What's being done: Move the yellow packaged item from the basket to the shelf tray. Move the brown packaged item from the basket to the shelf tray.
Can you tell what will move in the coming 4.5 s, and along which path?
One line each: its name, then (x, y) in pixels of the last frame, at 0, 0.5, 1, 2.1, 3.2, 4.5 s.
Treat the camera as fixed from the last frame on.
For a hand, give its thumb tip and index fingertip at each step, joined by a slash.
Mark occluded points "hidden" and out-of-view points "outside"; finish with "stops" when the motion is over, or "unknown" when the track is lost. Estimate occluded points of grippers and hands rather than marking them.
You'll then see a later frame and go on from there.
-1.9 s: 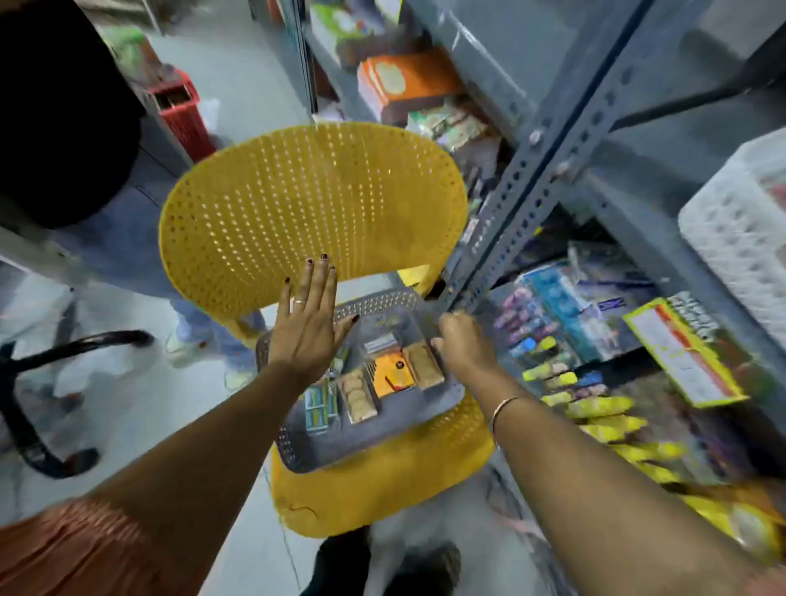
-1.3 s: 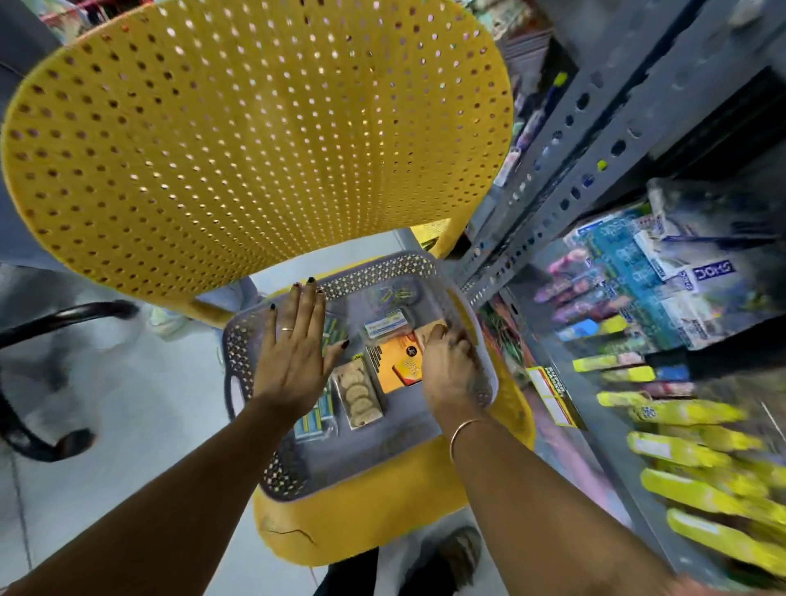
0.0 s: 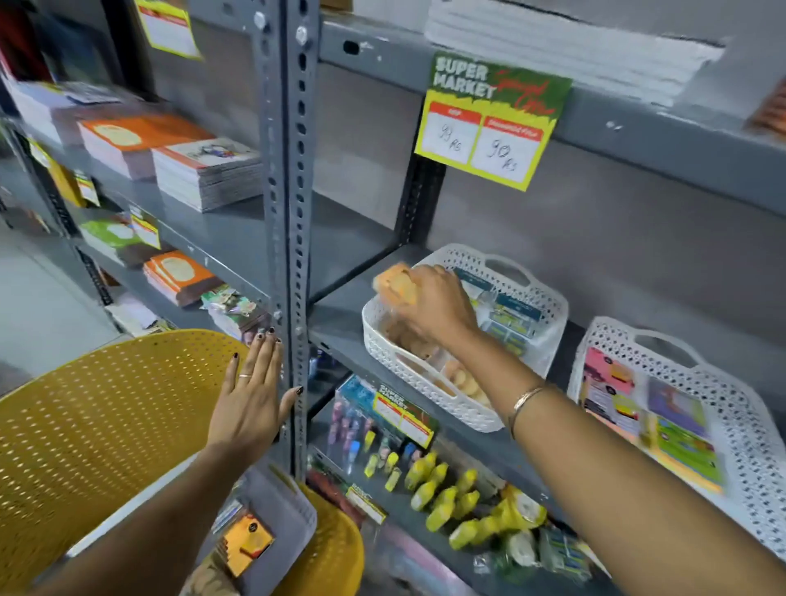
yellow-tan packet: (395, 285) (404, 326) hidden hidden (405, 330) (405, 330)
brown packet of round pieces: (211, 578) (211, 578) (211, 578) (201, 571) (469, 333) (477, 379)
left hand: (297, 378)/(271, 349) (290, 388)/(265, 349) (243, 456)/(218, 439) outside/(134, 578) (290, 413)/(277, 370) (198, 508)/(173, 485)
right hand: (388, 305)/(413, 291) (406, 343)/(414, 311) (334, 274)/(337, 264) outside/(217, 561) (459, 352)/(481, 316) (259, 420)/(259, 401)

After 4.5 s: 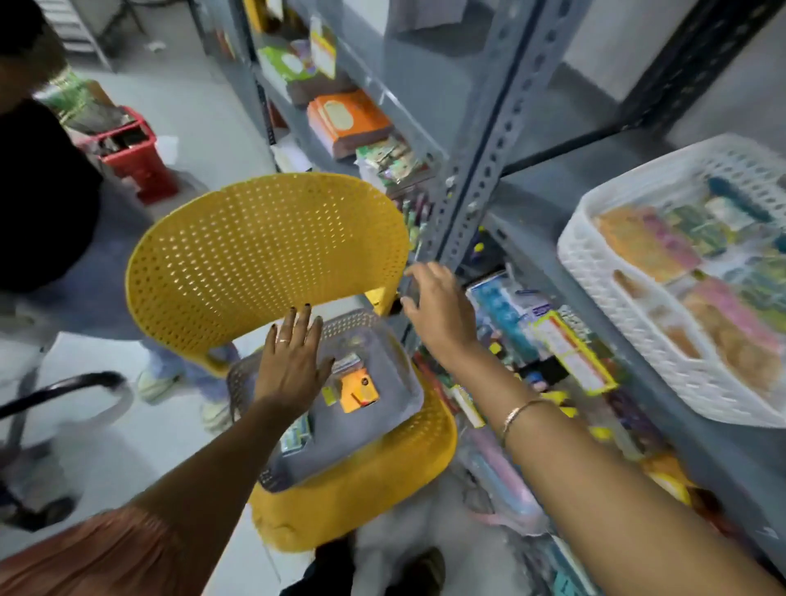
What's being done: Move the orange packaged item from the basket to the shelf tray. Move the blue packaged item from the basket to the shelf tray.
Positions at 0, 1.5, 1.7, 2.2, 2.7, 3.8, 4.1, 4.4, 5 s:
orange sticky note pack: (357, 390) (399, 317) (480, 242) outside outside outside outside stops
left hand: (333, 354)/(314, 325) (353, 332)/(340, 302) (417, 260)/(407, 216) (646, 210)/(649, 144) outside outside (694, 268)/(678, 197) (458, 269)/(442, 214) (297, 375)/(285, 351)
right hand: (407, 296)/(410, 275) (391, 338)/(426, 302) (477, 281)/(525, 225) outside outside outside outside (569, 298)/(579, 276) (355, 362)/(355, 351)

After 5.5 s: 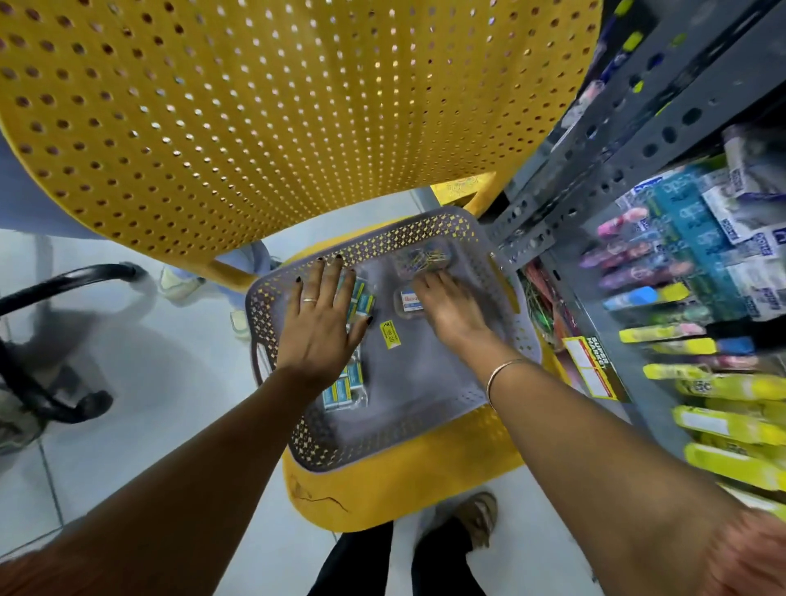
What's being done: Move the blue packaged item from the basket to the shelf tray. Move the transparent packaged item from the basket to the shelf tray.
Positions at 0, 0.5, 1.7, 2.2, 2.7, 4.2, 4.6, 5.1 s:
small clear box with blue label: (411, 300) (518, 272) hidden hidden hidden hidden hidden hidden
transparent box of colored paper clips: (421, 258) (421, 258) (421, 258) (421, 258) (421, 258) (421, 258) (410, 265) (502, 243)
left hand: (367, 311)/(345, 273) (449, 325)/(419, 268) unknown
right hand: (450, 354)/(428, 310) (525, 304)/(537, 249) unknown

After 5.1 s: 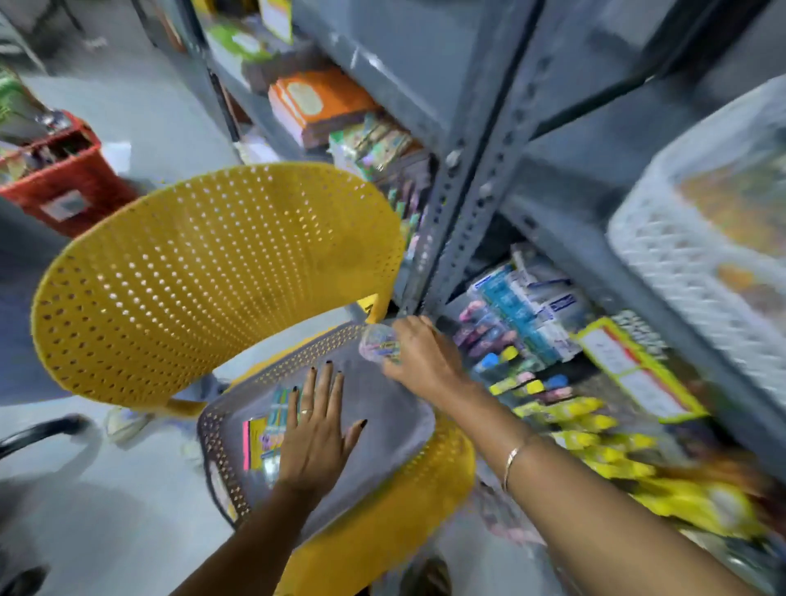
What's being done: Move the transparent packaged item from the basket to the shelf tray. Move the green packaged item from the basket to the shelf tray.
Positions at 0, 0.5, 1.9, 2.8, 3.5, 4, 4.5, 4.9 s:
transparent box of colored paper clips: (379, 344) outside hidden hidden hidden hidden hidden hidden
green-blue striped eraser pack: (281, 407) (281, 407) (281, 407) (281, 407) (281, 407) (283, 424) (351, 322) (529, 153)
left hand: (361, 409)/(336, 377) (721, 518)/(711, 406) unknown
right hand: (381, 352)/(395, 329) outside unknown

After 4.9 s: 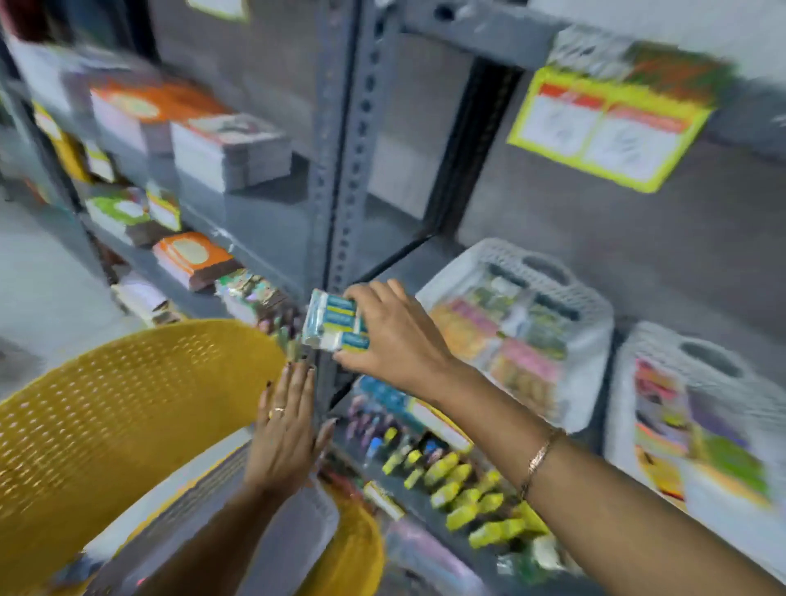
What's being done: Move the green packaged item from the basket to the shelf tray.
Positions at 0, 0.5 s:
green-blue striped eraser pack: (335, 322) (594, 313)
left hand: (332, 404)/(307, 366) (474, 352)/(450, 303)
right hand: (335, 351)/(349, 302) (590, 338)/(611, 299)

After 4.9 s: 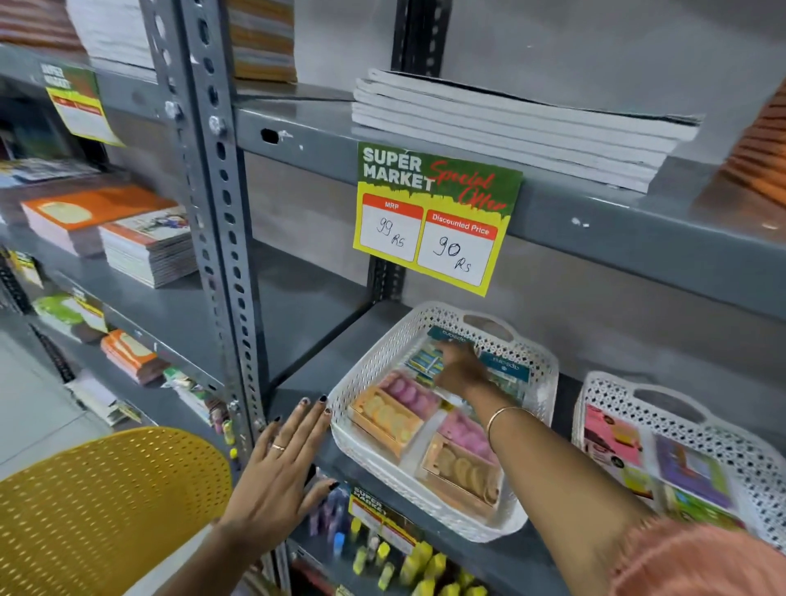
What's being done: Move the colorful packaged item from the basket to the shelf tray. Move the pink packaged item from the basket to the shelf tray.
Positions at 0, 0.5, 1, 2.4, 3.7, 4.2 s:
pink and yellow sticky note pack: outside outside outside outside (783, 577) outside
left hand: (336, 471)/(322, 406) (333, 472)/(318, 408) outside/(112, 580) outside (558, 497)/(524, 434) (651, 537)/(605, 462)
right hand: (447, 379)/(434, 344) (400, 316)/(394, 300) (141, 539)/(142, 543) outside outside/(732, 491) outside/(735, 585)

